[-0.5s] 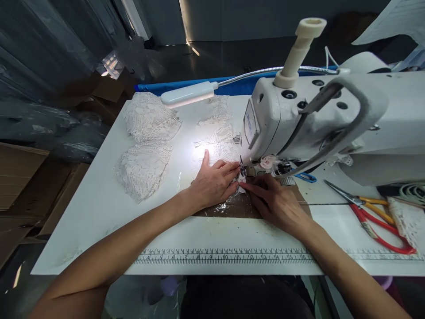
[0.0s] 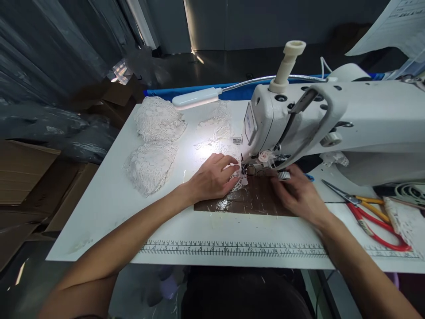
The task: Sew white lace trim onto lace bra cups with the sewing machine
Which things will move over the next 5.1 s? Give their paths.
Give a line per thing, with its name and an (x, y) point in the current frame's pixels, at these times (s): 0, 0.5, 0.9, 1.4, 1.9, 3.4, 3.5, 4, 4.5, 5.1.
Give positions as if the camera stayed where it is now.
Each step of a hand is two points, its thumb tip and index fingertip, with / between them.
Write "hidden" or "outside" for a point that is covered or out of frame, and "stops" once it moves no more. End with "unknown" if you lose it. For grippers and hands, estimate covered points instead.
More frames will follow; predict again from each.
white lace cup piece: (230, 167) (228, 162) (225, 156) (223, 151) (222, 150) (228, 159) (227, 157) (232, 161) stops
blue thread snips: (304, 176) (296, 175) (273, 179) (251, 172) (247, 172) (299, 179) stops
left hand: (238, 181)/(239, 173) (229, 180)/(238, 191) (243, 176)/(239, 165) (239, 174)/(240, 161) (238, 174)/(238, 157) (240, 182)/(240, 183) (239, 177)/(239, 177) (240, 183)/(241, 182) (240, 183)/(239, 185) (240, 184)/(239, 185)
right hand: (275, 183)/(264, 174) (288, 177)/(286, 176) (266, 184)/(268, 192) (248, 178)/(249, 177) (247, 173)/(252, 180) (257, 185)/(259, 188) (255, 205)/(261, 207) (255, 195)/(245, 186) (260, 191)/(248, 183) (256, 190)/(243, 183)

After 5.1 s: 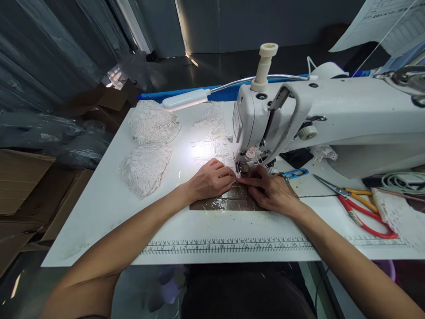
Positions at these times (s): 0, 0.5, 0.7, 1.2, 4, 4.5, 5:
white lace cup piece: (223, 159) (218, 160) (217, 159) (219, 156) (221, 149) stops
white lace cup piece: hidden hidden hidden hidden hidden (142, 174) (211, 188)
left hand: (234, 182)/(233, 183) (230, 187)/(232, 185) (231, 188)/(233, 185) (231, 188)/(235, 179) (172, 198)/(170, 195) (140, 160)/(143, 160) (214, 204)/(217, 195)

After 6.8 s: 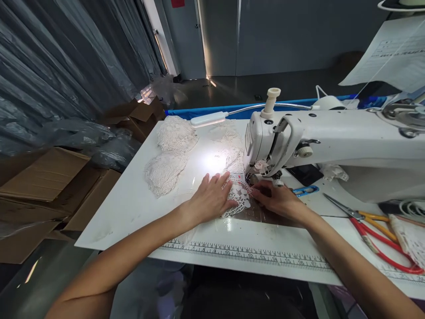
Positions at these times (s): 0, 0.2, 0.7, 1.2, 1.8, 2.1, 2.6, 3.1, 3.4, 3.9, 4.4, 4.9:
left hand: (237, 202)/(233, 186) (239, 195)/(238, 185) (242, 198)/(245, 189) (243, 202)/(245, 202) (242, 201)/(243, 202) (244, 202)/(245, 201) (243, 202)/(246, 200) (241, 200)/(244, 193) (241, 200)/(243, 192) (242, 199)/(243, 191) (242, 193)/(246, 186) (242, 191)/(246, 185)
right hand: (252, 192)/(252, 194) (252, 192)/(253, 195) (255, 200)/(253, 196) (259, 196)/(251, 195) (254, 197)/(243, 188) (254, 197)/(243, 189) (258, 208)/(244, 202) (257, 209)/(244, 203) (257, 208)/(244, 203) (255, 208)/(244, 203) (254, 205)/(243, 198) (255, 204)/(244, 197)

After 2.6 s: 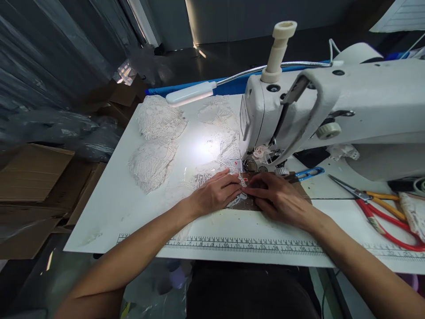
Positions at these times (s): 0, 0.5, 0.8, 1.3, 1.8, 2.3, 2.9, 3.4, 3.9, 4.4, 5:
white lace cup piece: (224, 185) (226, 185) (225, 183) (227, 183) (230, 176) (231, 174) (231, 171) (231, 171) (231, 165) (231, 162) (229, 161)
left hand: (241, 192)/(244, 190) (238, 190)/(241, 182) (238, 190)/(240, 180) (239, 190)/(240, 180) (239, 182)/(243, 174) (239, 180)/(244, 173) (238, 181)/(245, 174) (239, 180)/(242, 175) (239, 176)/(242, 170) (237, 168)/(236, 168) (237, 185)/(239, 187)
right hand: (257, 197)/(241, 192) (256, 198)/(241, 192) (256, 198)/(242, 192) (254, 198)/(241, 192) (253, 194)/(240, 187) (254, 193)/(241, 187) (255, 193)/(241, 186) (256, 192)/(240, 184) (254, 188)/(240, 178) (263, 182)/(253, 171) (305, 184)/(295, 173)

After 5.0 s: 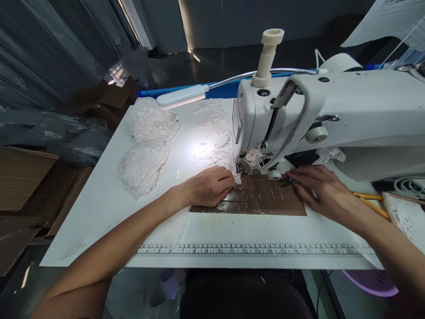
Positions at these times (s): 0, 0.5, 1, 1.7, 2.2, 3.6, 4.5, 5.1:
white lace cup piece: (223, 165) (219, 156) (217, 153) (217, 153) (217, 153) (223, 163) stops
blue thread snips: (296, 180) (274, 192) (247, 172) (240, 172) (241, 171) (299, 177) stops
left hand: (231, 189)/(233, 190) (231, 179)/(235, 175) (233, 175)/(233, 159) (233, 175)/(231, 154) (234, 176)/(232, 155) (234, 181)/(234, 181) (236, 177)/(232, 178) (233, 187)/(238, 183)
right hand: (297, 186)/(287, 175) (271, 197)/(269, 192) (247, 177)/(249, 175) (238, 175)/(241, 172) (237, 174)/(241, 173) (266, 182)/(261, 182) (256, 180)/(248, 176) (255, 182)/(244, 175)

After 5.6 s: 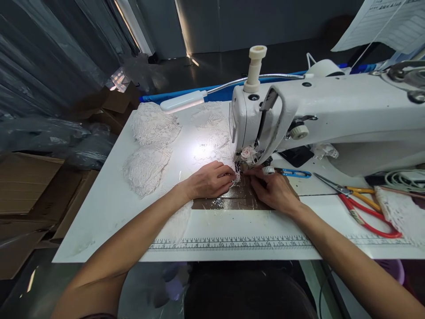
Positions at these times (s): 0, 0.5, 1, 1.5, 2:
right hand: (253, 179)/(244, 175) (248, 186)/(237, 180) (247, 187)/(237, 181) (246, 184)/(237, 178) (249, 184)/(241, 175)

